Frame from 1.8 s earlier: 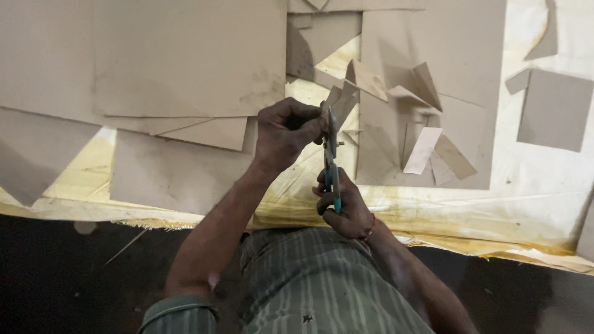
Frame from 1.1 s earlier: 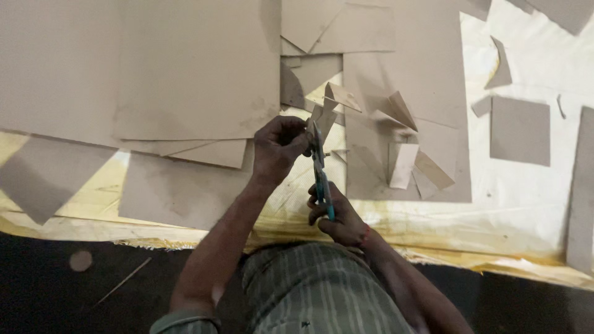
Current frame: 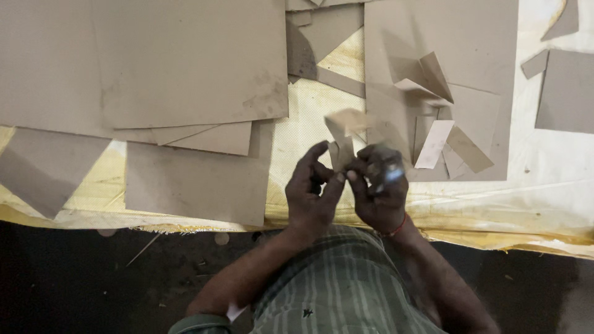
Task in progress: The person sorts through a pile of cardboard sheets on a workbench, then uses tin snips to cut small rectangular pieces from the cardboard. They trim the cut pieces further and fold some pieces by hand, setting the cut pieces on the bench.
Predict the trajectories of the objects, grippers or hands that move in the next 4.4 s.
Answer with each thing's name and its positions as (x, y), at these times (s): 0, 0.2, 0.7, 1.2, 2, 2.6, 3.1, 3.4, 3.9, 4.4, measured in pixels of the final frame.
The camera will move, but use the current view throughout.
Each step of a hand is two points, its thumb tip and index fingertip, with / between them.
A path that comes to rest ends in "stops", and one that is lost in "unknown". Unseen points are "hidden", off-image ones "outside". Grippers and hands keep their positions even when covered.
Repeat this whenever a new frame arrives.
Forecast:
tin snips with teal handles: (388, 173) (448, 132) (377, 180) (390, 187) (396, 138) (347, 153) (347, 158) (349, 160) (349, 162) (345, 163)
folded cardboard strip with notched end: (343, 141) (333, 137) (208, 75) (188, 80) stops
folded brown cardboard strip: (428, 81) (428, 81) (428, 81) (433, 86) (341, 140) (317, 78) (328, 84) (331, 86) (328, 91) (327, 92)
left hand: (340, 175)/(324, 144) (330, 167)/(321, 140) (219, 107)/(193, 93) (438, 93)/(413, 86) (343, 162)/(328, 133) (324, 92)/(324, 86) (334, 103)/(334, 95) (337, 106)/(339, 98) (336, 113)/(338, 107) (334, 120)/(336, 115)
right hand: (352, 169)/(352, 163) (377, 168)/(376, 163) (354, 222)/(350, 215) (361, 224)/(358, 215) (357, 170)/(348, 162) (339, 212)/(330, 191) (333, 220)/(323, 206) (340, 225)/(323, 207) (339, 220)/(331, 177) (335, 202)/(329, 194)

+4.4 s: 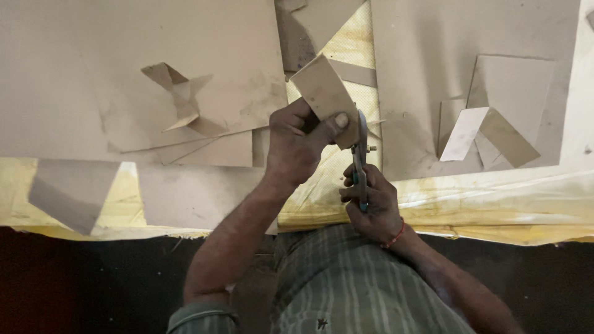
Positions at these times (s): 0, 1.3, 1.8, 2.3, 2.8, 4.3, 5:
tin snips with teal handles: (360, 158) (363, 154) (363, 158) (365, 161) (365, 165) (384, 141) (406, 123)
folded brown cardboard strip: (326, 98) (305, 115) (310, 83) (324, 88) (326, 93) (330, 127) (348, 166)
left hand: (342, 118)/(343, 111) (305, 129)/(291, 108) (319, 98)/(324, 89) (338, 104)/(342, 95) (340, 111)/(344, 102) (339, 141)/(341, 138) (350, 175)/(353, 171)
right hand: (352, 201)/(344, 193) (357, 204)/(347, 199) (363, 218)/(349, 211) (363, 227)/(347, 217) (360, 226)/(344, 217) (359, 188)/(356, 174) (398, 157)/(416, 149)

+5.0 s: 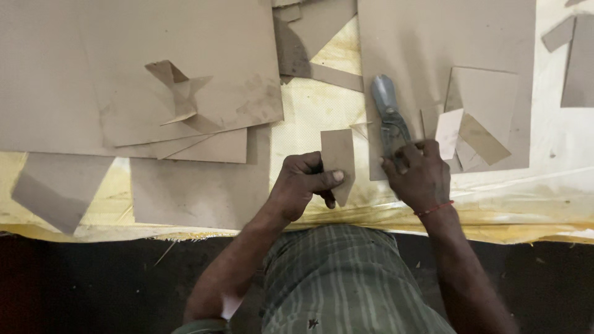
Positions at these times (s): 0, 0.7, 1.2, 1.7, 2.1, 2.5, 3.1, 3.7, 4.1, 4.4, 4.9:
folded brown cardboard strip: (338, 164) (369, 189) (359, 197) (361, 190) (361, 179) (360, 176) (357, 186) (338, 184) (334, 181) (336, 169) (336, 155)
left hand: (340, 174)/(343, 171) (342, 206)/(354, 183) (346, 225)/(355, 209) (355, 211)/(354, 196) (351, 191)/(350, 184) (355, 187)/(342, 157) (358, 212)/(362, 193) (329, 190)/(345, 188) (322, 177)/(328, 184) (333, 162)/(333, 162) (334, 151)/(337, 134)
right hand: (385, 161)/(401, 155) (380, 158)/(375, 157) (371, 167)/(366, 166) (377, 164)/(374, 160) (377, 169)/(374, 166) (378, 171)/(376, 165) (370, 170)/(365, 165) (350, 176)/(346, 167) (344, 189)/(337, 171) (340, 165)/(336, 154) (348, 147)/(361, 127)

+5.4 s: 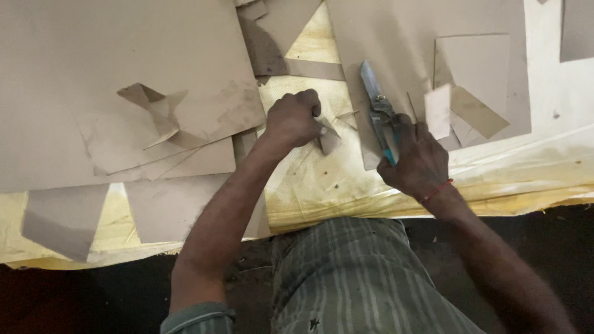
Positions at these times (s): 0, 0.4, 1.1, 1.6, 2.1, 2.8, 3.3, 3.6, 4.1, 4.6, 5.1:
tin snips with teal handles: (382, 113) (405, 180) (390, 188) (381, 181) (380, 178) (384, 149) (378, 136) stops
folded brown cardboard strip: (327, 133) (336, 135) (342, 136) (342, 136) (337, 133) (332, 132) (346, 164) (345, 162) (347, 171) (344, 160) (340, 160)
left hand: (325, 130)/(314, 113) (322, 129)/(323, 116) (332, 127)/(325, 108) (326, 129)/(325, 114) (326, 128)/(322, 115) (326, 128)/(318, 112) (336, 159)/(335, 147) (341, 182)/(347, 146) (349, 200)/(344, 148) (321, 165)/(318, 128) (331, 167)/(328, 159)
right hand: (386, 163)/(401, 123) (410, 235)/(405, 201) (392, 219)/(387, 209) (394, 208)/(395, 208) (385, 202)/(385, 211) (377, 179)/(386, 184) (352, 183)/(365, 145) (362, 176)/(357, 145) (388, 169)/(376, 141) (381, 165)/(377, 141) (357, 171)/(363, 144)

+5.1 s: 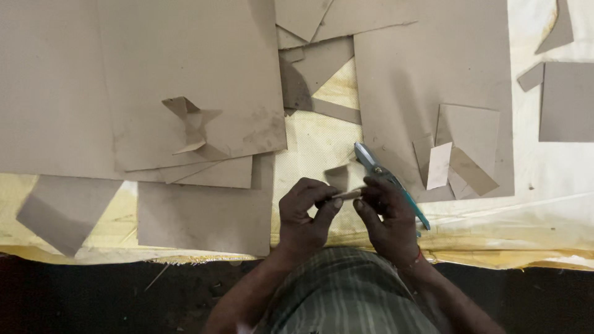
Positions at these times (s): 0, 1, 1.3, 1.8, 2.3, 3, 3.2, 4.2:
tin snips with teal handles: (384, 176) (386, 183) (381, 189) (354, 185) (348, 188) (352, 194) (354, 194) (357, 198)
folded brown cardboard strip: (346, 193) (299, 156) (297, 143) (303, 136) (313, 121) (321, 132) (324, 134) (327, 139)
left hand: (339, 198)/(337, 190) (312, 169)/(300, 141) (307, 153)/(295, 124) (312, 142)/(297, 111) (329, 141)/(316, 106) (338, 149)/(327, 114) (339, 154)/(332, 117) (343, 156)/(335, 124)
right hand: (360, 206)/(368, 182) (397, 223)/(407, 212) (381, 235)/(389, 233) (356, 239)/(347, 207) (346, 247)/(342, 223) (345, 249)/(334, 221) (353, 252)/(331, 231) (351, 250)/(337, 244)

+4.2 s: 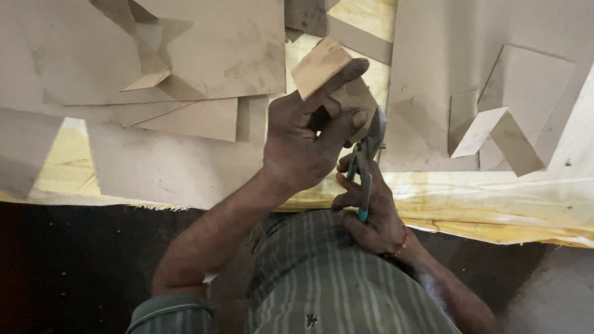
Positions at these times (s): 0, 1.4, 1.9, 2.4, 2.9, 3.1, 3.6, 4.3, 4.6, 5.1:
tin snips with teal handles: (366, 160) (356, 154) (361, 152) (357, 149) (353, 141) (353, 137) (409, 146) (403, 143) (420, 175) (450, 196)
folded brown cardboard strip: (343, 88) (372, 71) (392, 86) (389, 85) (384, 78) (388, 73) (350, 112) (297, 106) (182, 38) (182, 38)
pale folded cardboard strip: (478, 133) (478, 133) (478, 133) (478, 133) (478, 133) (478, 133) (478, 133) (478, 133) (478, 133) (468, 119)
left hand: (361, 113)/(360, 67) (338, 103)/(321, 58) (351, 106)/(353, 104) (348, 108)/(347, 109) (345, 99)/(345, 98) (347, 96)/(347, 94) (334, 138)/(329, 129) (288, 118)/(283, 110) (281, 105)/(271, 92) (455, 114)/(445, 112)
right hand: (349, 215)/(335, 208) (349, 227)/(331, 210) (357, 227)/(333, 205) (353, 218)/(334, 206) (348, 202)/(337, 198) (346, 199)/(336, 186) (354, 192)/(351, 174) (356, 179)/(353, 175) (371, 205)/(369, 195) (394, 211)/(395, 197)

